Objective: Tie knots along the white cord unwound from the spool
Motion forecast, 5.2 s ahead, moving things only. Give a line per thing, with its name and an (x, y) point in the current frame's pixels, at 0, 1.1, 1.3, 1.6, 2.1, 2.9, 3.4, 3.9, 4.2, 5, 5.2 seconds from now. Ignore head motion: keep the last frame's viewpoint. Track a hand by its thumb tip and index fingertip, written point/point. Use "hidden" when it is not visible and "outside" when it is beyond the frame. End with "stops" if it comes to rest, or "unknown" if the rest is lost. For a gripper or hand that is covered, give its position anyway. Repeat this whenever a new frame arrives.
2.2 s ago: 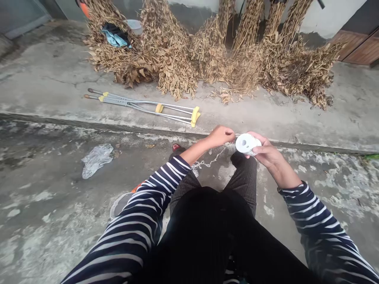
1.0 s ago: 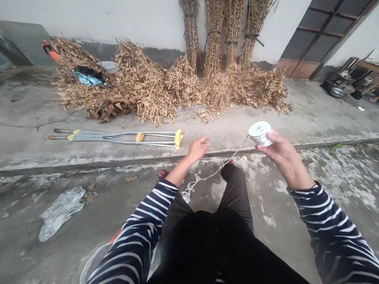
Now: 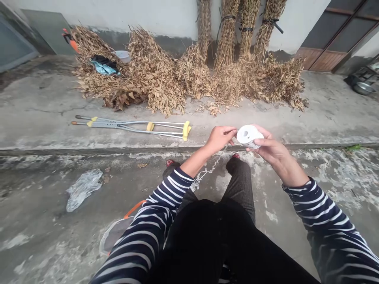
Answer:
white cord spool: (250, 137) (248, 153) (245, 156) (241, 160) (245, 153) (244, 152) (241, 153) (237, 159) (236, 160) (234, 161) (231, 163)
white knotted cord: (211, 168) (206, 170) (208, 169) (207, 165) (205, 167) (197, 175) (199, 172) (201, 174) (200, 178) (197, 180) (198, 176)
left hand: (235, 132)/(238, 133) (237, 139)/(238, 139) (236, 142)/(234, 145) (227, 140)/(226, 144) (224, 140)/(230, 141) (230, 147)/(232, 144) (227, 145)/(233, 146) (225, 144)/(229, 144) (225, 143)/(229, 144) (223, 149)/(227, 147) (223, 146)/(227, 146)
right hand: (252, 142)/(248, 129) (252, 166)/(247, 146) (247, 169)/(241, 144) (241, 172)/(235, 154) (252, 161)/(244, 142) (249, 160)/(241, 143) (247, 162)/(238, 145) (243, 167)/(235, 145) (241, 169)/(231, 146) (240, 169)/(229, 147) (237, 170)/(228, 150)

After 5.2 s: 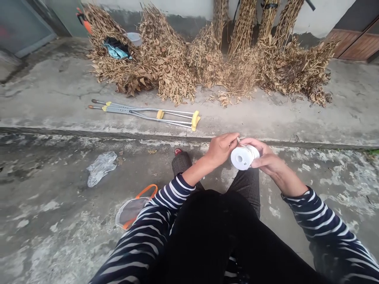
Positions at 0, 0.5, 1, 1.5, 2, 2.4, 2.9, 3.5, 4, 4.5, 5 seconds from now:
white cord spool: (245, 157) (243, 159) (262, 120) (249, 132) (246, 138) (242, 141) (241, 136) (251, 121) (244, 129) (253, 130) (256, 130)
white knotted cord: (208, 167) (212, 158) (216, 149) (211, 172) (230, 145) (212, 172) (213, 168) (213, 166) (212, 170) (212, 169) (223, 162)
left hand: (235, 138)/(239, 138) (236, 137)/(240, 138) (250, 99)/(256, 104) (233, 137)/(239, 139) (232, 142)/(237, 143) (231, 140)/(234, 142) (231, 141)/(233, 141) (245, 124)/(243, 131) (237, 132)/(237, 135) (239, 134)/(242, 136) (237, 142)/(242, 143)
right hand: (250, 164)/(242, 143) (248, 167)/(241, 149) (267, 134)/(261, 110) (248, 134)/(250, 123) (240, 145)/(247, 131) (239, 146)/(243, 134) (242, 137)/(243, 128) (240, 129)/(249, 112) (235, 135)/(248, 121) (242, 134)/(257, 123) (245, 134)/(259, 123)

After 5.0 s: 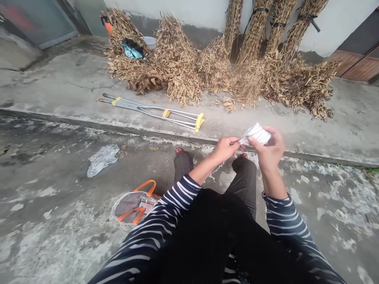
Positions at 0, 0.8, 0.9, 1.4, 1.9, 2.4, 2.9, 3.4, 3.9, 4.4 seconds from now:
white cord spool: (258, 135) (246, 137) (246, 136) (240, 140) (268, 114) (307, 96) (347, 87) outside (298, 100) (281, 107)
white knotted cord: (224, 163) (219, 166) (219, 165) (220, 167) (240, 150) (207, 144) (191, 107) (206, 126) (230, 157) (232, 159)
left hand: (239, 146)/(244, 147) (237, 145)/(237, 151) (237, 144)/(237, 150) (234, 147)/(238, 148) (234, 155)/(236, 161) (207, 146)/(200, 152) (192, 107)/(190, 111) unknown
right hand: (248, 137)/(262, 129) (240, 141)/(245, 133) (240, 141)/(244, 132) (238, 145)/(239, 136) (256, 121)/(264, 108) (297, 100)/(315, 85) unknown

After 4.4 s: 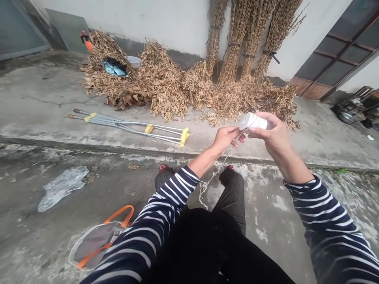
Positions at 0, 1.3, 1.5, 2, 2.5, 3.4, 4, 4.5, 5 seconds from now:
white cord spool: (253, 123) (235, 138) (233, 137) (233, 138) (232, 139) (224, 151) (233, 137) (237, 129) (229, 135)
white knotted cord: (216, 172) (210, 179) (211, 179) (206, 177) (211, 178) (209, 182) (205, 179) (209, 178) (207, 175)
left hand: (245, 129)/(245, 132) (227, 148)/(227, 153) (226, 150)/(227, 154) (223, 152)/(225, 156) (225, 154)/(226, 157) (222, 160)/(223, 163) (221, 163)/(222, 168) (214, 150)/(215, 145) (224, 150)/(225, 154)
right hand: (248, 130)/(255, 117) (232, 143)/(231, 136) (233, 142)/(228, 137) (233, 143)/(228, 137) (231, 145)/(227, 140) (225, 155)/(221, 150) (236, 143)/(227, 139) (238, 133)/(233, 129) (231, 140)/(224, 135)

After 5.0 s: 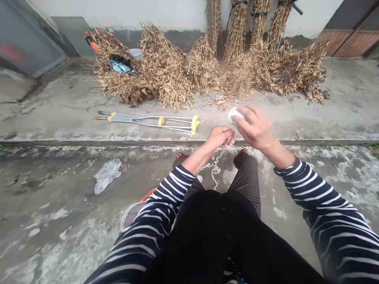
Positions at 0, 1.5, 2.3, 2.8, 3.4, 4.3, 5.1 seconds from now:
white cord spool: (236, 117) (237, 136) (235, 150) (240, 150) (242, 152) (235, 150) (238, 140)
white knotted cord: (217, 160) (222, 152) (214, 156) (220, 165) (211, 165) stops
left hand: (232, 133)/(234, 137) (229, 123)/(231, 127) (225, 135)/(218, 140) (232, 135)/(234, 134) (233, 145)/(235, 146) (222, 135)/(227, 137) (218, 145)/(222, 148)
right hand: (239, 121)/(230, 118) (232, 141)/(232, 131) (232, 157)/(228, 149) (241, 157)/(237, 145) (246, 157)/(240, 145) (238, 155)/(234, 141) (239, 140)/(240, 132)

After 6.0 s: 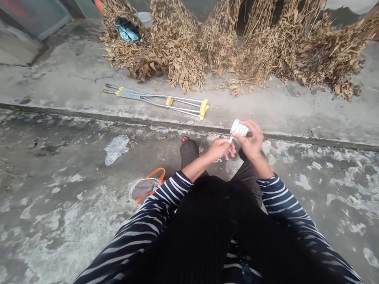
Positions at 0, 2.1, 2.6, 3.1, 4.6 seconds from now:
white cord spool: (239, 130) hidden hidden hidden (281, 81)
white knotted cord: (226, 151) (200, 114) (213, 111) (226, 108) (224, 142)
left hand: (230, 145)/(233, 148) (205, 121)/(201, 125) unknown

